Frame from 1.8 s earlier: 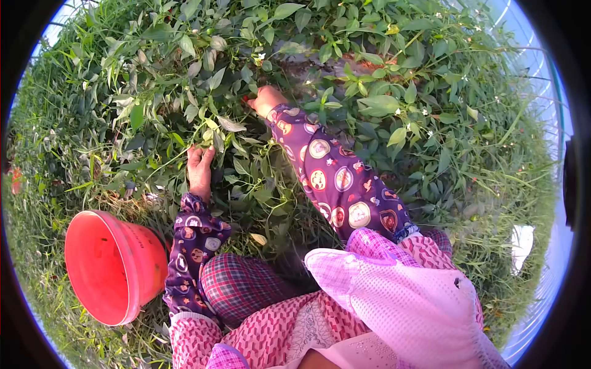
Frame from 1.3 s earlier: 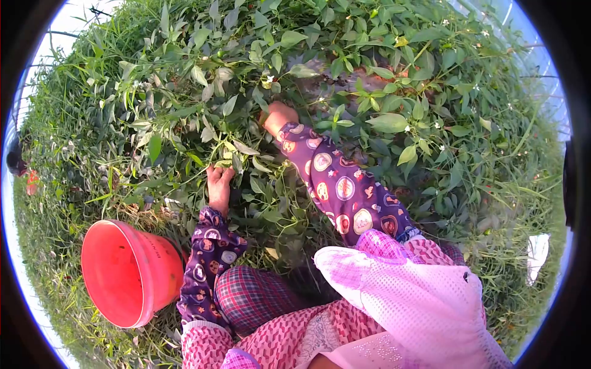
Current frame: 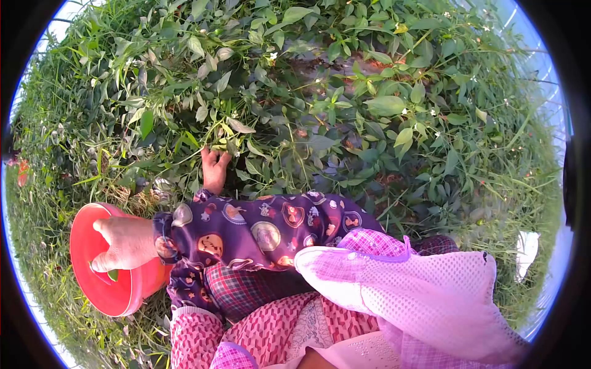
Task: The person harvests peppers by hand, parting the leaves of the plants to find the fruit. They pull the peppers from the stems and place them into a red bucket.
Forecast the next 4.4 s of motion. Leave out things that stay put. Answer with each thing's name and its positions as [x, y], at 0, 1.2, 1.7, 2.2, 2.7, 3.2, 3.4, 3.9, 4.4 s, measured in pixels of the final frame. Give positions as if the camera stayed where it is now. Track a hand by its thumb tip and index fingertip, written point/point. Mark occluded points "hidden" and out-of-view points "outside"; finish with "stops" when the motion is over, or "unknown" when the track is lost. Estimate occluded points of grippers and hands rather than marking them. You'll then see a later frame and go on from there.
handful of yellow-green peppers: hidden [216, 148] [217, 121] [218, 96] [213, 115] [220, 81] [222, 86] [225, 81] [191, 149]
left hand: [228, 155]/[224, 157] [238, 155]/[230, 151] [239, 156]/[230, 152] [238, 155]/[230, 151] [236, 155]/[229, 151] [237, 156]/[230, 151] [237, 156]/[230, 151] [237, 156]/[231, 152] [238, 153]/[231, 144]
right hand: [106, 248]/[110, 234] [207, 134]/[206, 142] [221, 102]/[227, 94] [211, 80]/[198, 93] [202, 99]/[204, 92] [208, 56]/[212, 64] [209, 67]/[208, 72] [215, 56]/[213, 64] [173, 130]/[172, 135]

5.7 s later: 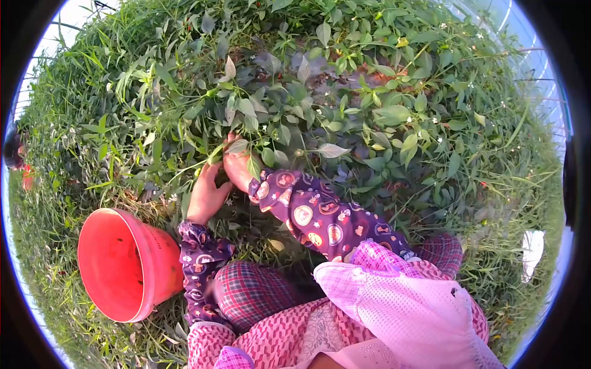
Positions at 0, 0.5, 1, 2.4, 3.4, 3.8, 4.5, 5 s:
left hand: [226, 178]/[220, 162] [281, 137]/[276, 119] [250, 173]/[262, 152] [250, 151]/[246, 149] [264, 175]/[265, 163] [261, 179]/[260, 167] stops
right hand: [239, 150]/[235, 138] [234, 166]/[228, 160] [274, 195]/[271, 191] [255, 165]/[262, 165] [261, 173]/[263, 169] [245, 112]/[242, 106] [236, 112]/[234, 115] [246, 111]/[243, 116]

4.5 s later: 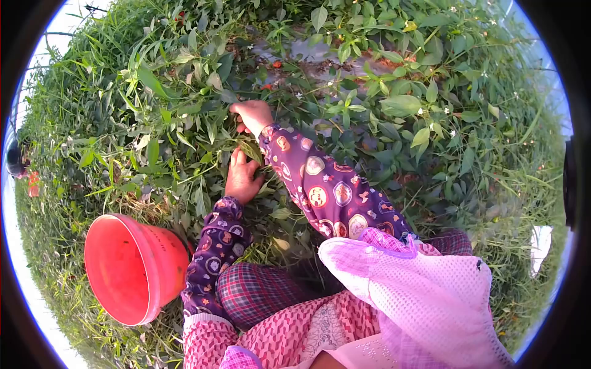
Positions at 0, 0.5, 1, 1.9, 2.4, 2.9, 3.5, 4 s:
handful of green peppers: [251, 124] [254, 127] [266, 155] hidden hidden hidden hidden [423, 155]
left hand: [261, 177]/[260, 164] [261, 177]/[258, 166] [262, 178]/[258, 165] [260, 174]/[256, 163] [301, 145]/[306, 117] [250, 157]/[256, 117] [257, 157]/[263, 118] [263, 155]/[271, 121]
right hand: [232, 107]/[232, 109] [243, 105]/[240, 111] [261, 136]/[261, 140] [301, 150]/[314, 132] [260, 190]/[263, 171] [279, 198]/[277, 189] [390, 147]/[393, 146] [437, 143]/[427, 137]

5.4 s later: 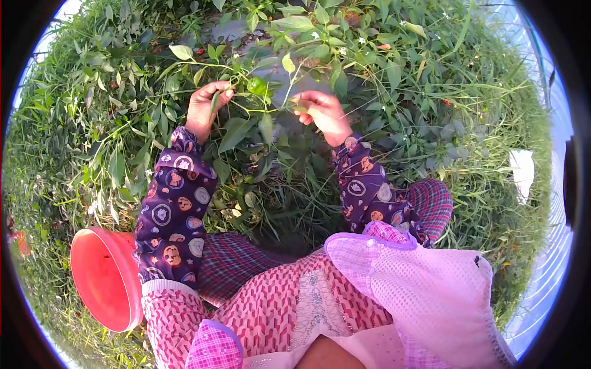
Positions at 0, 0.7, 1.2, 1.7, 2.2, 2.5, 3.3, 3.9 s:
handful of green peppers: [300, 110] [293, 111] [287, 113] [249, 140] [220, 139] [79, 281] hidden hidden
leafy pepper branch: [242, 92] [228, 119] [203, 122] [216, 135] hidden hidden hidden hidden
left hand: [231, 93]/[232, 87] [238, 103]/[241, 97] [209, 113]/[213, 102] [228, 132]/[236, 124] [231, 151]/[236, 138] [230, 147]/[234, 132] [225, 151]/[234, 136] [211, 137]/[226, 131]
right hand: [302, 102]/[296, 100] [245, 124]/[252, 117] [273, 95]/[269, 100] [244, 145]/[252, 138] [211, 125]/[208, 127] [86, 268]/[88, 237] [290, 3]/[286, 7] outside

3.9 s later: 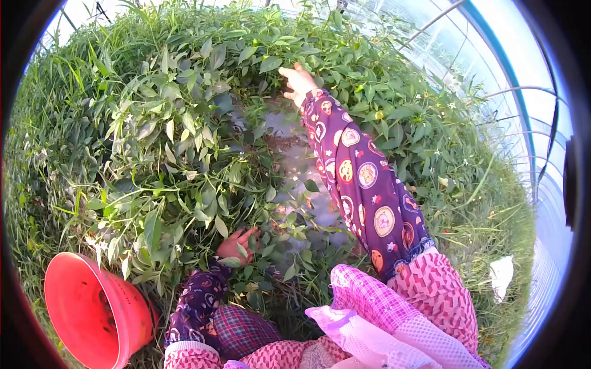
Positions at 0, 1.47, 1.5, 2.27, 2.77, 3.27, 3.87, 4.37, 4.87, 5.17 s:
handful of long green peppers: hidden [347, 119] [345, 118] [362, 124] [363, 158] [393, 115] [382, 140] [393, 134] [244, 243] [88, 356]
left hand: [239, 228]/[255, 228] [238, 231]/[255, 229] [238, 231]/[254, 229] [241, 238]/[256, 231] [237, 235]/[253, 230] [245, 241]/[258, 233] [237, 231]/[252, 227] [236, 231]/[251, 227] [233, 233]/[248, 228] [229, 231]/[244, 228]
right hand: [278, 69]/[294, 66] [345, 103]/[346, 103] [343, 100]/[344, 101] [355, 105]/[348, 106] [358, 140]/[355, 136] [394, 93]/[391, 101] [383, 126]/[379, 131] [390, 112]/[389, 117] [225, 215]/[220, 230] [63, 327]/[68, 328]

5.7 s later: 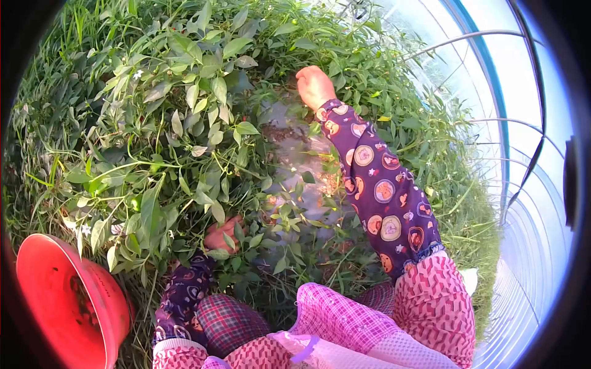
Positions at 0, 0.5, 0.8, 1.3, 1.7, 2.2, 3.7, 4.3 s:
left hand: [225, 219]/[242, 218] [226, 217]/[238, 219] [227, 216]/[239, 217] [218, 218]/[238, 214] [224, 217]/[239, 216] [283, 241]/[287, 227] [321, 129]/[324, 133] [303, 144]/[295, 144]
right hand: [304, 76]/[302, 76] [330, 66]/[327, 58] [316, 66]/[315, 65] [363, 76]/[363, 68] [363, 127]/[365, 121] [345, 171]/[352, 160] [331, 166]/[328, 166] [342, 169]/[339, 171]

